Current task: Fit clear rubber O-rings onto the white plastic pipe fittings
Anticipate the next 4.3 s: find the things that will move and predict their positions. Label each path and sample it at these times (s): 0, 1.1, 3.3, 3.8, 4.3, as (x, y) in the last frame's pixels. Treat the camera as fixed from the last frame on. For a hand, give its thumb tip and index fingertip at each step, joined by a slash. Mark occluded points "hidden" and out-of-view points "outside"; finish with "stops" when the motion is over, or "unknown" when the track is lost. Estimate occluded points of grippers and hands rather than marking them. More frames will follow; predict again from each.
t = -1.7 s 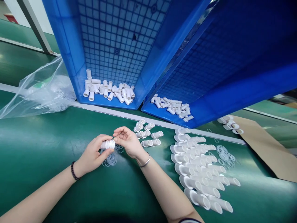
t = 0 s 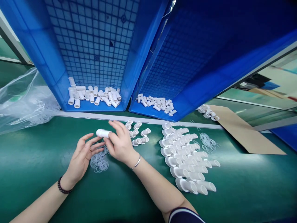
white plastic pipe fitting: (103, 133) (121, 128) stops
left hand: (89, 141)/(93, 135) (96, 104)/(99, 104) unknown
right hand: (107, 139)/(106, 137) (114, 140)/(110, 142) unknown

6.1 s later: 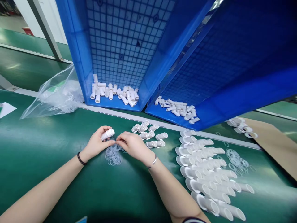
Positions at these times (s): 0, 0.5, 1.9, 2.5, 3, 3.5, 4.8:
white plastic pipe fitting: (108, 134) (110, 139) (106, 134) (128, 140) (144, 144) stops
white plastic pipe fitting: hidden hidden hidden hidden hidden (98, 121) (107, 137)
left hand: (114, 141)/(111, 130) (116, 140)/(114, 137) (104, 129)/(105, 130) (107, 128)/(106, 122) unknown
right hand: (118, 141)/(117, 142) (118, 135)/(116, 136) (110, 142)/(110, 140) (131, 144)/(130, 143) (130, 148)/(132, 145) (117, 147)/(117, 147) (116, 139)/(114, 139)

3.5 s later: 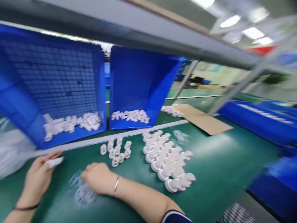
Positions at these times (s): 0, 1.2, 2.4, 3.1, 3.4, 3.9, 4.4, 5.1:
white plastic pipe fitting: (55, 162) (70, 176) (74, 179) (65, 177) (62, 176) (65, 170) (61, 170) (62, 169)
narrow white plastic insert: hidden hidden hidden hidden hidden (122, 108) (63, 164) (66, 165)
left hand: (58, 157)/(54, 158) (80, 179)/(77, 172) (77, 183)/(78, 174) (69, 171)/(74, 171) (68, 171)/(68, 171) (67, 168)/(71, 163) (61, 172)/(63, 157) (65, 170)/(67, 162)
right hand: (86, 179)/(87, 179) (82, 172)/(81, 172) (81, 170)/(79, 173) (87, 153)/(87, 150) (116, 117)/(116, 117) (119, 108)/(122, 104) (62, 173)/(61, 163) (82, 177)/(79, 172)

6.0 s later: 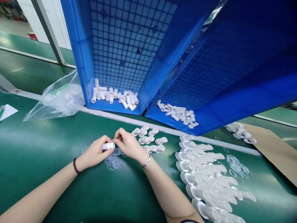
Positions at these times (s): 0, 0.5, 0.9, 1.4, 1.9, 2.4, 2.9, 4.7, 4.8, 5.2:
white plastic pipe fitting: (109, 146) (107, 140) (106, 143) (109, 134) (134, 123) (132, 128) stops
white plastic pipe fitting: hidden hidden hidden hidden hidden (100, 103) (103, 143) (102, 140) (103, 140) (106, 140)
narrow white plastic insert: (113, 146) (110, 136) (109, 136) hidden hidden hidden hidden hidden hidden hidden
left hand: (113, 148)/(112, 145) (110, 138)/(110, 137) (107, 134)/(110, 135) (103, 131)/(108, 132) (98, 105)/(99, 106) (101, 104)/(100, 105) (106, 140)/(106, 137) (102, 134)/(106, 136) (104, 136)/(106, 135) (106, 136)/(110, 133)
right hand: (115, 140)/(116, 139) (112, 137)/(110, 135) (112, 138)/(110, 136) (113, 137)/(110, 135) (132, 129)/(131, 126) (114, 147)/(115, 147) (120, 137)/(119, 140) (167, 108)/(167, 109) (164, 111)/(165, 109) (171, 100)/(175, 98)

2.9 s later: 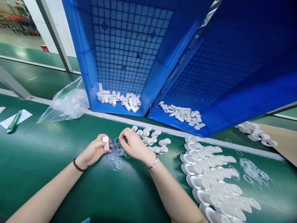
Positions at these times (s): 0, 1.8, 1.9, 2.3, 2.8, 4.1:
white plastic pipe fitting: (106, 143) (105, 141) (105, 141) (109, 141) (104, 136) (109, 143)
narrow white plastic insert: hidden hidden hidden (173, 100) (104, 130) (110, 140)
left hand: (108, 140)/(108, 138) (104, 135)/(108, 137) (106, 137)/(108, 136) (108, 137)/(112, 135) (103, 134)/(104, 126) (108, 141)/(110, 138)
right hand: (122, 138)/(120, 141) (168, 109)/(169, 110) (166, 112)/(167, 110) (170, 101)/(175, 99) (116, 139)/(114, 137) (115, 140)/(112, 140)

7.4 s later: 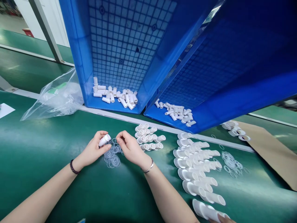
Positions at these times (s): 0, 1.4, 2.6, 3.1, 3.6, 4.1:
white plastic pipe fitting: (104, 140) (105, 144) (101, 136) (105, 140) (110, 150) (108, 144)
narrow white plastic insert: hidden (160, 102) (102, 130) (108, 137) (114, 150) (110, 140)
left hand: (110, 144)/(108, 134) (106, 138)/(110, 140) (102, 134)/(104, 127) (110, 142)/(110, 134) (114, 153)/(115, 151) (108, 141)/(111, 140)
right hand: (118, 138)/(117, 141) (162, 108)/(161, 107) (119, 147)/(116, 145) (123, 143)/(119, 142) (116, 144)/(115, 141) (114, 140)/(111, 138)

